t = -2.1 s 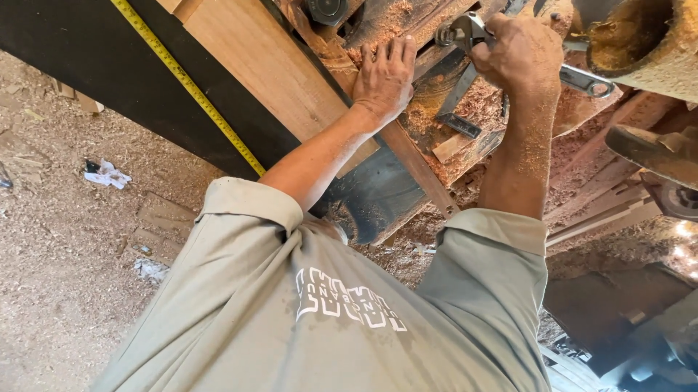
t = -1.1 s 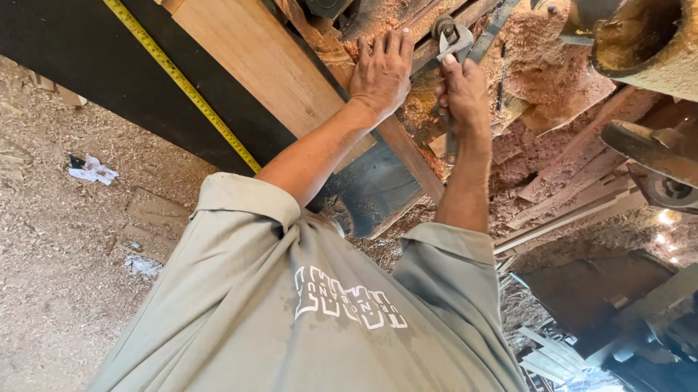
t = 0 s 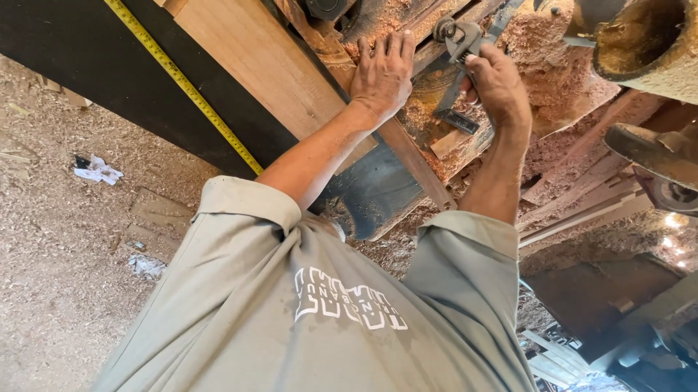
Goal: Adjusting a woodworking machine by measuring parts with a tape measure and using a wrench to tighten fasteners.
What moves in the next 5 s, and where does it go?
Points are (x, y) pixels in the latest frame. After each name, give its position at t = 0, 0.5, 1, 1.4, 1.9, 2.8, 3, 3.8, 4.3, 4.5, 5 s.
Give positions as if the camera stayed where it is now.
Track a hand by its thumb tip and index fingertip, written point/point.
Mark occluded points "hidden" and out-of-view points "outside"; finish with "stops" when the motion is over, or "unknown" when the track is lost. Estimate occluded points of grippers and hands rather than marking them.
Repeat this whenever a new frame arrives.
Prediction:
silver adjustable wrench: (481, 78) (477, 80) (429, 92) (484, 82) (524, 49) (463, 81) (432, 93) (504, 64) (514, 62) (522, 58) (495, 66)
left hand: (401, 68)/(407, 30) (405, 75)/(407, 30) (400, 60)/(405, 30) (404, 71)/(407, 28) (406, 69)/(409, 28) (406, 65)/(408, 29) (403, 61)/(407, 30) (402, 71)/(406, 30) (407, 77)/(407, 31) stops
right hand: (474, 58)/(466, 65) (467, 55)/(461, 59) (443, 59)/(434, 65) (476, 66)/(470, 67) (487, 31)/(487, 42) (459, 61)/(452, 64) (443, 64)/(434, 68) (482, 51)/(474, 52) (489, 47)/(477, 46) (480, 39)/(482, 44) (462, 47)/(464, 58)

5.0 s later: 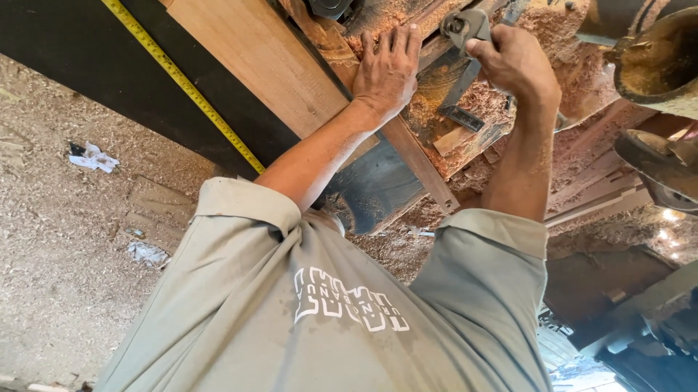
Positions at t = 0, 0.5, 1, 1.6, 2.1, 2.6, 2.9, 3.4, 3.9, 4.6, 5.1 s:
silver adjustable wrench: (504, 65) (440, 90) (479, 98) (469, 100) stops
left hand: (412, 72)/(413, 24) (409, 60)/(412, 23) (409, 71)/(413, 23) (412, 72)/(413, 21) (414, 73)/(414, 21) (414, 73)/(415, 22) (415, 72)/(415, 21) (414, 72)/(417, 22) (415, 73)/(416, 21) (416, 50)/(413, 23) (414, 50)/(412, 23)
right hand: (470, 43)/(472, 54) (450, 49)/(435, 70) (478, 73)/(483, 77) (453, 22)/(459, 16) (461, 25)/(464, 4) (455, 18)/(463, 13) (460, 21)/(461, 20) (472, 20)/(462, 4) (453, 17)/outside (453, 24)/(454, 16) (459, 20)/(461, 17)

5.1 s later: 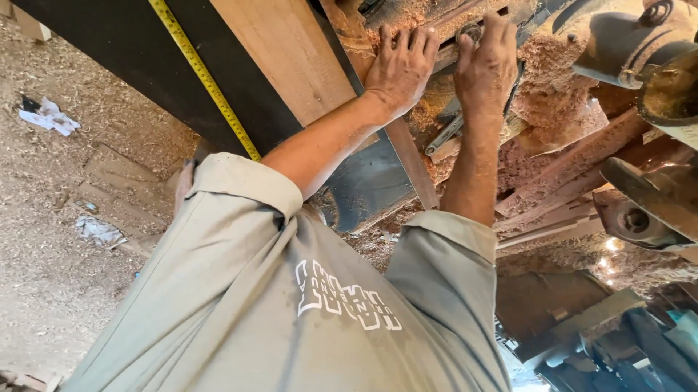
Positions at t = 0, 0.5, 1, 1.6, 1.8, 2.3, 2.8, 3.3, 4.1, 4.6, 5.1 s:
silver adjustable wrench: (465, 117) (465, 117) (465, 117) (465, 117) (465, 117) (473, 107) (482, 116) (494, 101) (522, 83) (457, 99) (478, 103)
left hand: (427, 57)/(431, 30) (425, 60)/(431, 30) (426, 59)/(431, 31) (427, 57)/(431, 29) (424, 59)/(431, 29) (418, 73)/(433, 29) stops
right hand: (474, 35)/(478, 33) (477, 26)/(477, 36) (468, 35)/(474, 39) (469, 33)/(479, 35) (470, 28)/(475, 37) (481, 89)/(494, 95) (485, 105)/(494, 106) (494, 75)/(486, 75) (499, 61)/(494, 63) (470, 68)/(461, 73) (484, 79)/(477, 83)

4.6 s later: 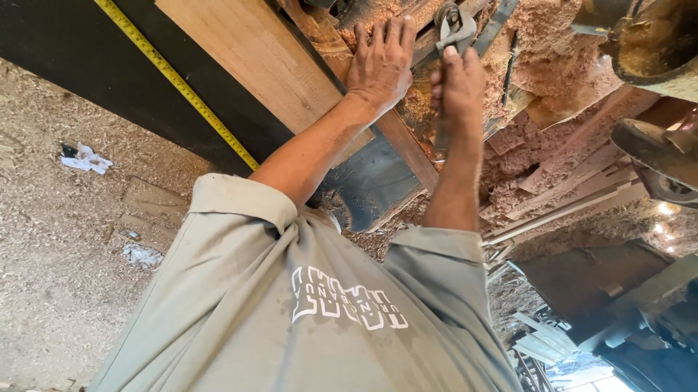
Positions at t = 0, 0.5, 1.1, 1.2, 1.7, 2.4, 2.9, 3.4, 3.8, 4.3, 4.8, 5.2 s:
silver adjustable wrench: (448, 82) (471, 81) (511, 59) (506, 61) (462, 78) (440, 85) (438, 85) (418, 84) (449, 93) (518, 59) (529, 47) (524, 46)
left hand: (404, 61)/(408, 15) (404, 64)/(408, 18) (401, 63)/(407, 18) (402, 62)/(407, 16) (401, 63)/(407, 15) (400, 63)/(407, 16) (403, 64)/(407, 16) (399, 47)/(404, 18) (401, 50)/(404, 18) (404, 55)/(407, 18) (406, 53)/(410, 17) (409, 48)/(408, 18)
right hand: (453, 48)/(444, 54) (469, 57)/(463, 62) (481, 37)/(481, 41) (479, 38)/(478, 42) (463, 55)/(459, 61) (449, 52)/(445, 60) (450, 53)/(441, 54) (439, 46)/(424, 50) (455, 64)/(446, 63) (487, 33)/(491, 34) (489, 18)/(489, 26) (489, 24)/(495, 26)

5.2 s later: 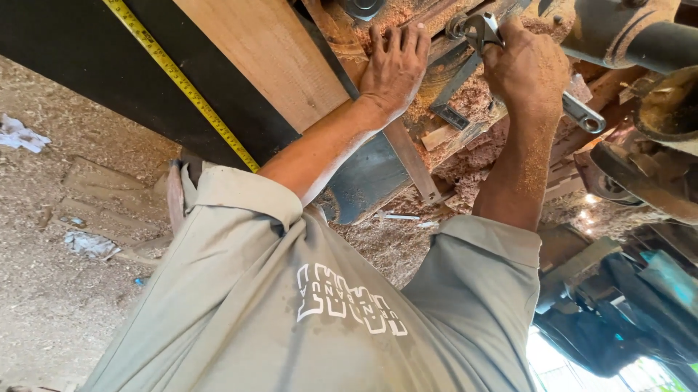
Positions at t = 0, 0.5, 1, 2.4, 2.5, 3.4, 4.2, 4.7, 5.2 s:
silver adjustable wrench: (530, 74) (534, 68) (528, 72) (431, 92) (429, 91) (410, 84) outside outside (523, 49)
metal bolt with washer: (458, 27) (458, 28) (460, 29) (456, 32) (455, 31) (451, 40) (461, 28) (466, 22) (454, 23)
left hand: (415, 55)/(419, 27) (418, 55)/(419, 28) (415, 53)/(419, 29) (415, 51)/(416, 32) (410, 49)/(415, 29) (403, 47)/(411, 29) (414, 62)/(417, 31) (417, 58)/(422, 24) (409, 58)/(415, 19)
right hand: (496, 45)/(500, 47) (491, 46)/(502, 44) (500, 33)/(491, 50) (458, 52)/(438, 57) (459, 54)/(443, 55) (346, 116)/(380, 86) outside outside (590, 46)/(581, 50)

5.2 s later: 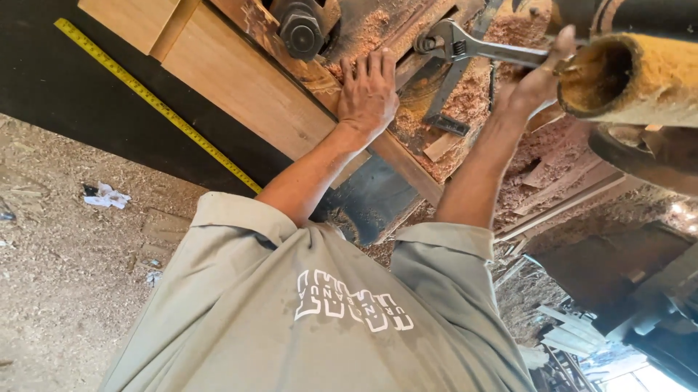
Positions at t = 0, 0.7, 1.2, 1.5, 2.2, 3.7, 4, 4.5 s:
silver adjustable wrench: (498, 51) (471, 91) (406, 105) (403, 102) (480, 99) (431, 106) (390, 99) (484, 86)
left hand: (390, 83)/(385, 49) (389, 110)/(393, 68) (378, 104)/(385, 70) (377, 99)/(384, 70) (376, 101)/(384, 68) (376, 104)/(384, 71) (371, 94)/(381, 70) (375, 102)/(383, 70)
right hand: (564, 35)/(563, 39) (475, 95)/(470, 93) (416, 86)/(407, 94) (421, 75)/(416, 79) (461, 76)/(456, 68) (429, 76)/(425, 78) (410, 67)/(402, 71) (463, 68)/(461, 71)

